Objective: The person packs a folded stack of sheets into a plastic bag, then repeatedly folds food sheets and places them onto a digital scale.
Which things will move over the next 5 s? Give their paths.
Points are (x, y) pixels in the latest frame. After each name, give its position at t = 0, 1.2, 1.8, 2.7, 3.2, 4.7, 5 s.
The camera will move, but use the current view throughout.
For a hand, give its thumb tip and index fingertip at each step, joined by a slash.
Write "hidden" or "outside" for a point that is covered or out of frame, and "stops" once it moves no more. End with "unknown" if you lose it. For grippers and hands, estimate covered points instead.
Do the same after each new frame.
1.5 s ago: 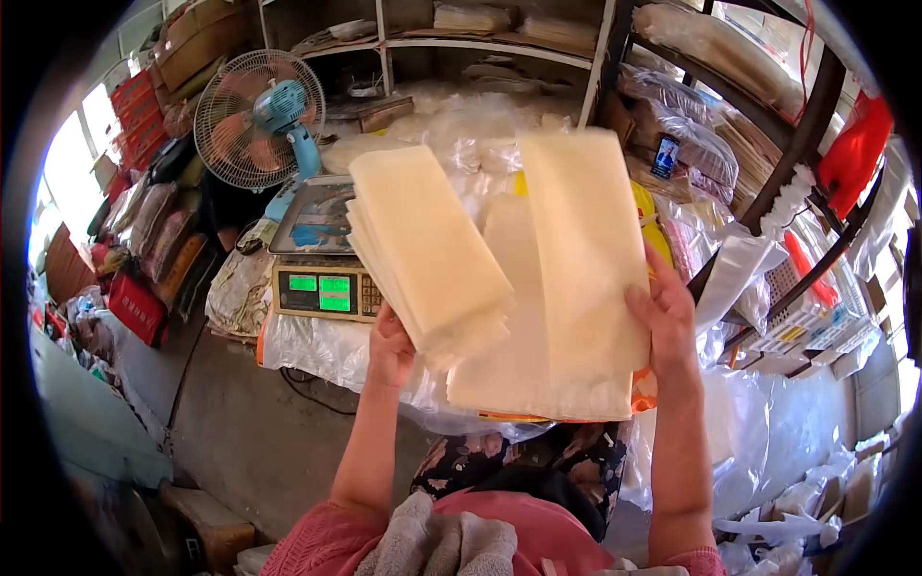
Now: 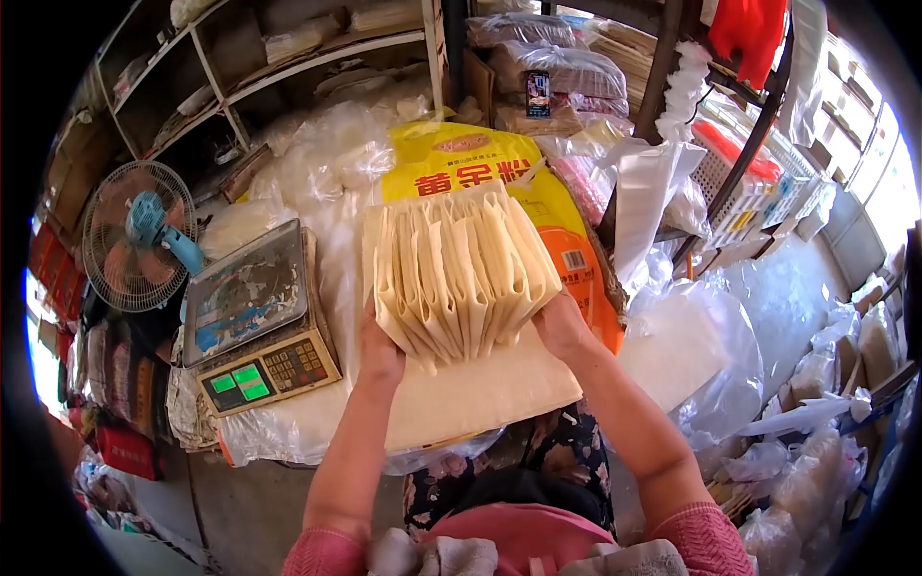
stack of folded tofu sheets: (461, 274) (469, 249) (471, 275) stops
clear plastic bag: hidden hidden hidden hidden hidden (522, 402) (516, 426)
left hand: (384, 293)/(394, 271) (420, 282)/(452, 269) (427, 350)/(408, 323) (439, 354)/(421, 327) (438, 354)/(421, 326) (492, 412)/(476, 372) (483, 430)/(471, 384)
right hand: (523, 278)/(504, 259) (476, 282)/(480, 240) (427, 330)/(394, 301) unknown

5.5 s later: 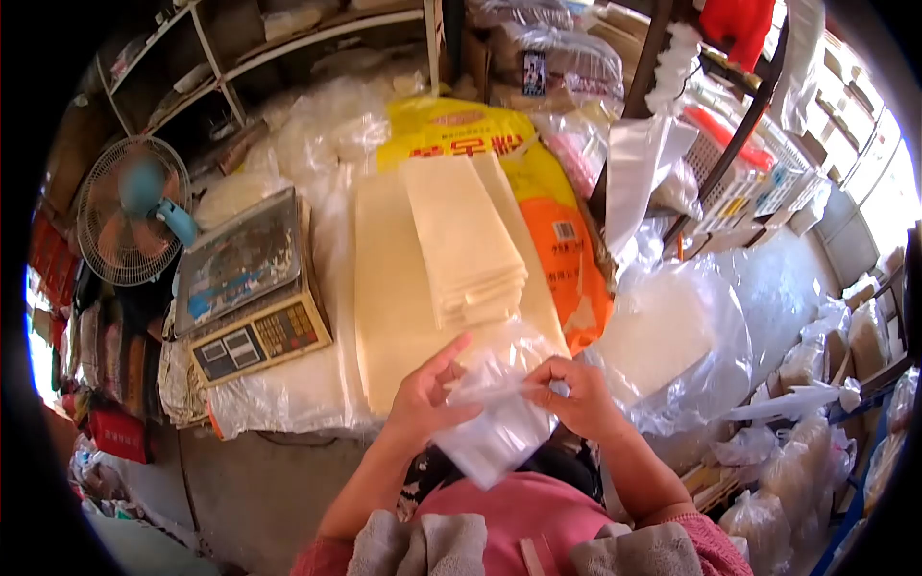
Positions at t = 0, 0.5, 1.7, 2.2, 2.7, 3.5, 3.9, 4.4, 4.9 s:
stack of folded tofu sheets: (464, 242) (464, 242) (464, 242) (464, 242) (457, 231) (494, 298) (521, 310) (471, 239) (498, 264)
clear plastic bag: (497, 403) (493, 396) (472, 366) (489, 338) (485, 303) (569, 346) (568, 325) (481, 236) (510, 270)
left hand: (478, 408)/(463, 335) (496, 414)/(481, 406) (419, 354)/(375, 288) (361, 285)/(372, 287) (438, 309)/(430, 314) (477, 381)/(485, 380) (485, 276)/(478, 251) (421, 282)/(424, 278) (444, 283)/(453, 276)
right hand: (524, 392)/(528, 388) (494, 415)/(506, 412) (513, 437)/(525, 409) (570, 253)/(555, 252) (520, 289)/(523, 291) (548, 322)/(527, 312) (568, 298)/(545, 278) (521, 286)/(527, 293) (509, 273)/(501, 272)

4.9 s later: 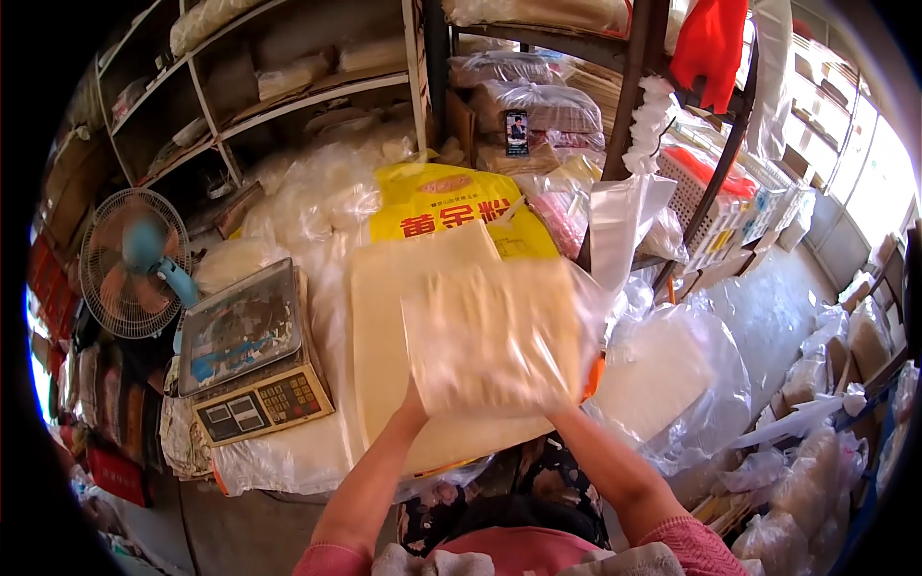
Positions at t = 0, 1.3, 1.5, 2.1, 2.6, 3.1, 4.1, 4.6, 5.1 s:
stack of folded tofu sheets: (490, 334) (449, 300) (449, 300) (449, 300) (449, 300) (449, 300) (449, 300) (439, 309) (451, 262)
clear plastic bag: (501, 338) (451, 321) (456, 318) (452, 329) (452, 327) (450, 328) (450, 327) (449, 327) (463, 283)
left hand: (439, 355)/(448, 348) (484, 432)/(479, 419) (472, 407)/(467, 403) (474, 433)/(478, 431) (431, 411)/(426, 412) (470, 411)/(472, 399) (465, 404)/(471, 395) (405, 356)/(410, 348) (439, 313)/(432, 293)
right hand: (501, 340)/(494, 340) (480, 412)/(478, 403) (480, 381)/(486, 376) (489, 441)/(493, 436) (504, 413)/(498, 403) (484, 418)/(479, 404) (487, 408)/(483, 394) (497, 329)/(496, 325) (499, 298)/(487, 291)

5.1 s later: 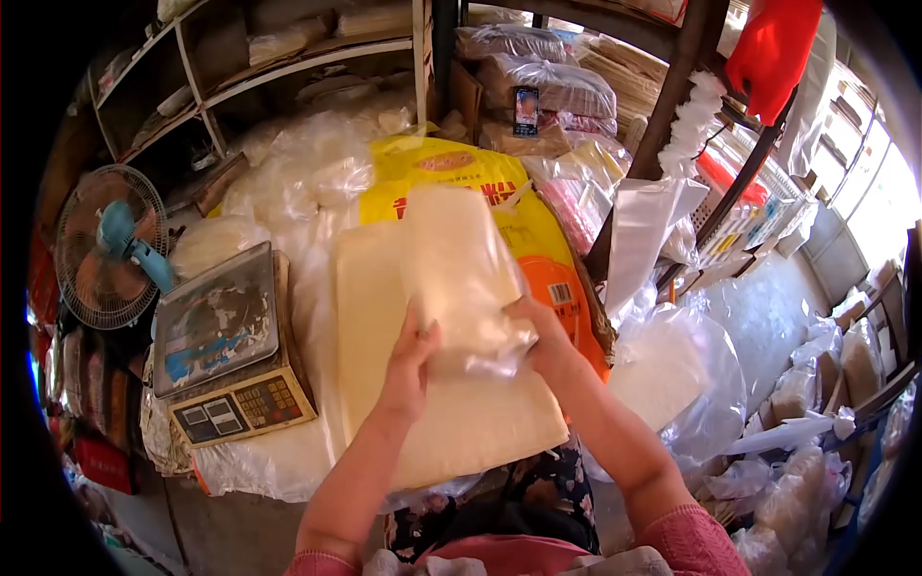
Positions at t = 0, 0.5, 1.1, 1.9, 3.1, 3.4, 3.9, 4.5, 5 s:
stack of folded tofu sheets: (461, 274) (568, 174) (597, 179) (593, 197) stops
clear plastic bag: (470, 291) (573, 174) (598, 179) (593, 197) stops
left hand: (439, 327)/(430, 296) (442, 358)/(425, 327) (443, 359)/(425, 326) (426, 421)/(418, 383) (361, 480)/(347, 431) stops
right hand: (508, 306)/(492, 295) (573, 171)/(608, 154) (562, 219)/(570, 218) (473, 377)/(468, 351) (476, 378)/(469, 352) (478, 376)/(470, 350) (419, 440)/(409, 426) (385, 482)/(386, 480) (375, 480)/(375, 474)

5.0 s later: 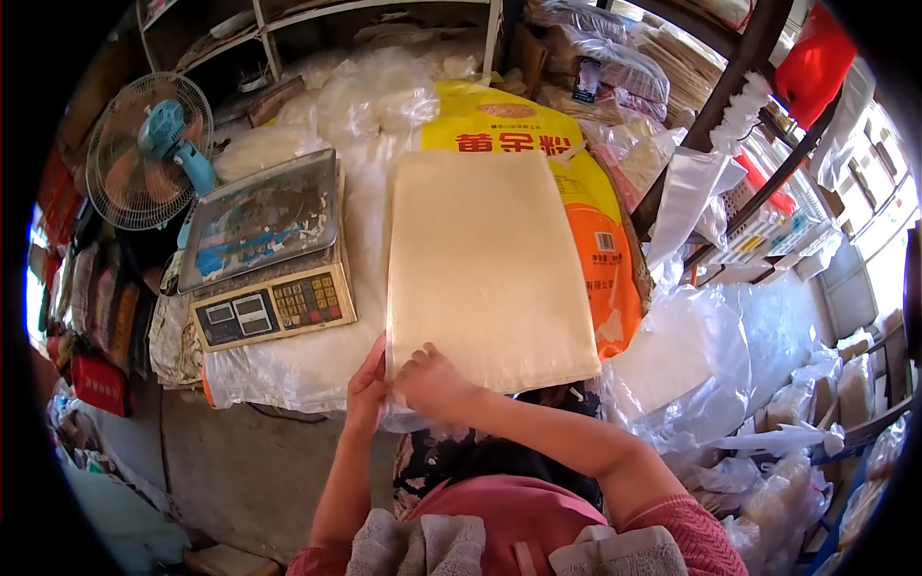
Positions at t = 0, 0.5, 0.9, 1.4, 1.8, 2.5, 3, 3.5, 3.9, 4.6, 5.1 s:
pale tofu sheet: (487, 266) (488, 267) (509, 227) (555, 130) (564, 148) (494, 282) (481, 258) (476, 260) (490, 254) (484, 313) (486, 307)
left hand: (392, 387)/(387, 338) (452, 358)/(428, 316) (450, 353)/(432, 310) (466, 252)/(442, 223) (455, 253)/(431, 224) (399, 341)/(406, 337) (427, 293)/(408, 265) (451, 329)/(441, 293) (430, 318)/(431, 296) (440, 332)/(416, 287) (435, 343)/(427, 306)
right hand: (409, 391)/(410, 385) (464, 368)/(470, 328) (553, 191)/(560, 194) (604, 87)/(593, 71) (653, 165)/(636, 124) (639, 351)/(631, 322) (561, 262)/(575, 249) (526, 290)/(527, 259) (485, 314)/(473, 275) (539, 318)/(548, 308) (541, 351)/(532, 298)

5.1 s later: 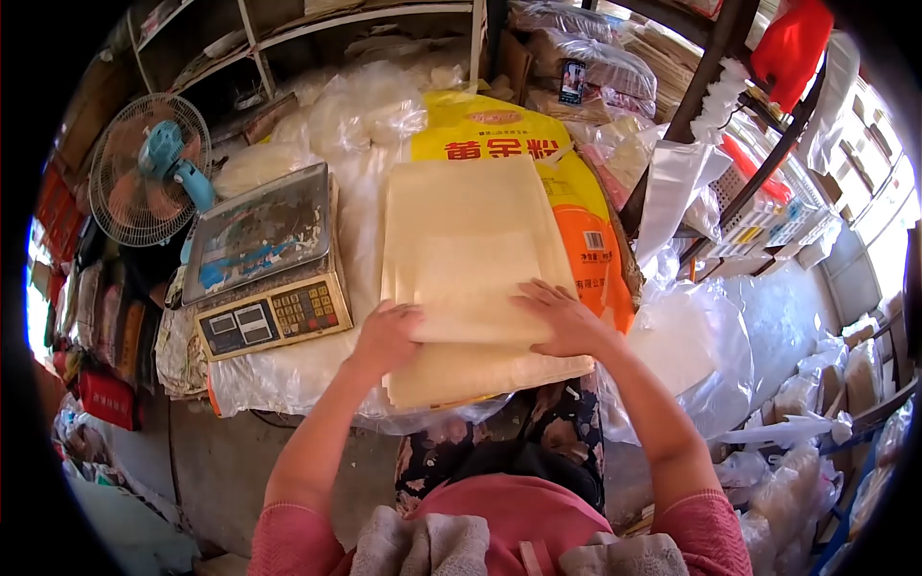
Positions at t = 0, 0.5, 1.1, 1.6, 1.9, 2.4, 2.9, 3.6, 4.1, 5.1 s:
pale tofu sheet: (478, 310) (475, 281) (476, 288) (371, 235) (272, 233) stops
pale tofu sheet: (468, 223) (468, 223) (468, 223) (468, 223) (468, 223) (385, 311) (403, 283) (525, 129) (487, 274) (478, 282)
left hand: (427, 346)/(419, 311) (427, 277)/(402, 261) (447, 286)/(424, 252) (366, 300)/(326, 257) (262, 271)/(238, 246) (370, 383)/(360, 345) (396, 360)/(399, 324) (439, 325)/(427, 291) (421, 324)/(412, 294) (431, 329)/(418, 296)
right hand: (531, 350)/(520, 298) (531, 275)/(549, 281) (503, 289)/(510, 257) (485, 351)/(483, 322) (486, 353)/(479, 330) (394, 387)/(406, 375) (447, 329)/(449, 312) (564, 46)/(568, 42) (515, 377)/(487, 356) (569, 310)/(570, 305)

